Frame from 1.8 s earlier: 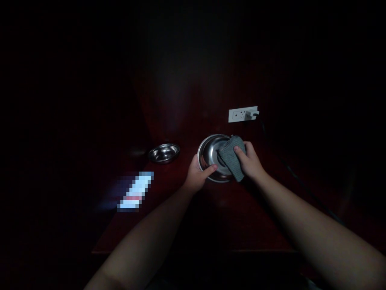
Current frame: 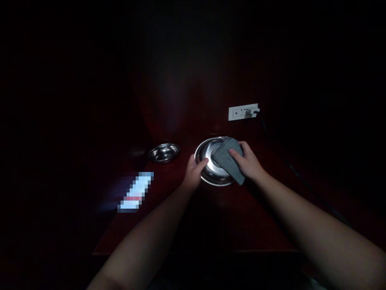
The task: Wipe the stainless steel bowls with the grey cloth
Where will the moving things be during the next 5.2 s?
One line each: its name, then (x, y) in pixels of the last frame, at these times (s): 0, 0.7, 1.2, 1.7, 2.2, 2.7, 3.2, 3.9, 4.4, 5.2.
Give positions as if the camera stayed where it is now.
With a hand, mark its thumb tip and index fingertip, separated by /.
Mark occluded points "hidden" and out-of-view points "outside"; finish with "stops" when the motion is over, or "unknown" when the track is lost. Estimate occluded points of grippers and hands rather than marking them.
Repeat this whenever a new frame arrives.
left hand: (207, 159)/(205, 154) (209, 158)/(208, 156) (210, 159)/(208, 155) (208, 159)/(207, 154) (205, 158)/(205, 154) (213, 166)/(210, 156) (210, 162)/(208, 154) (211, 163)/(207, 154) (213, 165)/(209, 156) (210, 162)/(207, 154)
right hand: (230, 150)/(233, 147) (235, 146)/(241, 142) (234, 146)/(238, 146) (231, 149)/(236, 150) (232, 149)/(235, 144) (237, 143)/(239, 144) (234, 146)/(237, 145) stops

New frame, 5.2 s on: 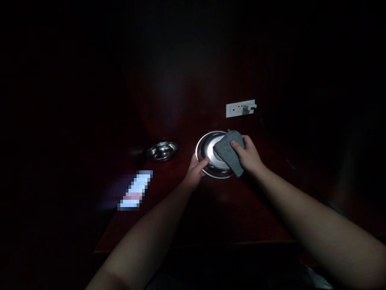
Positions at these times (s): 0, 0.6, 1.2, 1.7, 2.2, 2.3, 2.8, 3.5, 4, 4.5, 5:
left hand: (209, 158)/(206, 151) (211, 159)/(208, 152) (198, 151)/(207, 151) (209, 157)/(205, 150) (211, 159)/(207, 151) (213, 160)/(207, 151) (210, 156)/(204, 148) (213, 160)/(208, 150) (215, 161)/(204, 151) (213, 158)/(200, 148) (212, 158)/(200, 148)
right hand: (232, 142)/(235, 140) (235, 139)/(238, 138) (237, 138)/(240, 139) (233, 141)/(236, 140) (235, 140)/(238, 139) (234, 141)/(237, 139) (233, 142)/(235, 140) (243, 136)/(241, 140) (238, 144)/(239, 143) (235, 142)/(232, 143) (234, 142)/(233, 145)

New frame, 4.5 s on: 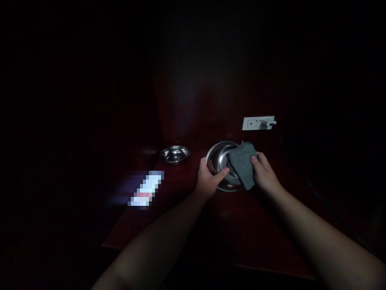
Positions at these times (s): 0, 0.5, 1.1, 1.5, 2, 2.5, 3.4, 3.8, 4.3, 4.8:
grey cloth: (242, 164) (242, 162) (240, 164) (242, 164) (241, 164) (241, 163) (242, 163) (243, 163) (249, 157) (247, 159)
left hand: (228, 170)/(215, 157) (227, 169)/(215, 157) (226, 168)/(215, 157) (228, 169)/(218, 157) (228, 170)/(217, 158) (227, 170)/(216, 158) (228, 171)/(218, 159) (226, 169)/(219, 159) (225, 170)/(222, 161) (225, 169)/(220, 159)
right hand: (252, 156)/(248, 156) (251, 156)/(248, 158) (243, 160)/(244, 156) (246, 158)/(244, 157) (246, 159)/(245, 154) (242, 161)/(244, 154) (240, 163)/(245, 153) (241, 162)/(246, 154) (249, 155)/(254, 152) (247, 157)/(251, 152)

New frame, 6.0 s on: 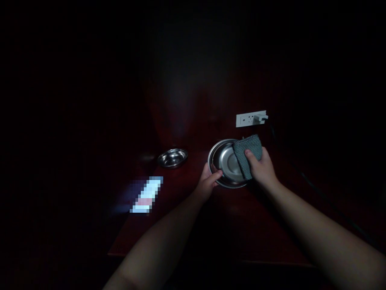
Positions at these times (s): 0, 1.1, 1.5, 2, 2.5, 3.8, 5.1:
grey cloth: (248, 155) (242, 158) stops
left hand: (223, 172)/(219, 161) (215, 166)/(215, 161) (225, 174)/(219, 162) (217, 167)/(215, 159) (216, 167)/(213, 161) (220, 169)/(215, 159) (225, 174)/(218, 162)
right hand: (247, 151)/(250, 150) (241, 155)/(246, 148) (243, 153)/(247, 149) (239, 156)/(243, 149) (242, 154)/(247, 148) (241, 155)/(244, 150) (239, 156)/(245, 149)

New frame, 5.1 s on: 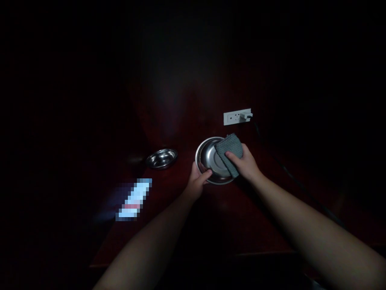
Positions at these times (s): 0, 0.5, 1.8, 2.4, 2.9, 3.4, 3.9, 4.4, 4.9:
right hand: (226, 153)/(232, 146) (234, 149)/(232, 147) (226, 154)/(232, 147) (227, 154)/(232, 147) (226, 155)/(231, 147) (227, 155)/(230, 149) (230, 150)/(234, 148) (227, 153)/(231, 148) (228, 153)/(231, 148)

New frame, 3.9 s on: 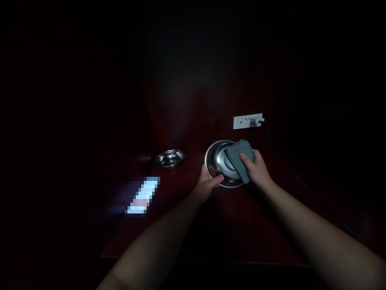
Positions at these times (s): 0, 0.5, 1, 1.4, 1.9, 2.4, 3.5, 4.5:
left hand: (225, 178)/(216, 163) (219, 172)/(213, 161) (219, 172)/(213, 162) (217, 170)/(212, 159) (220, 175)/(216, 164) (218, 170)/(212, 161) (223, 177)/(217, 166) (223, 174)/(212, 163)

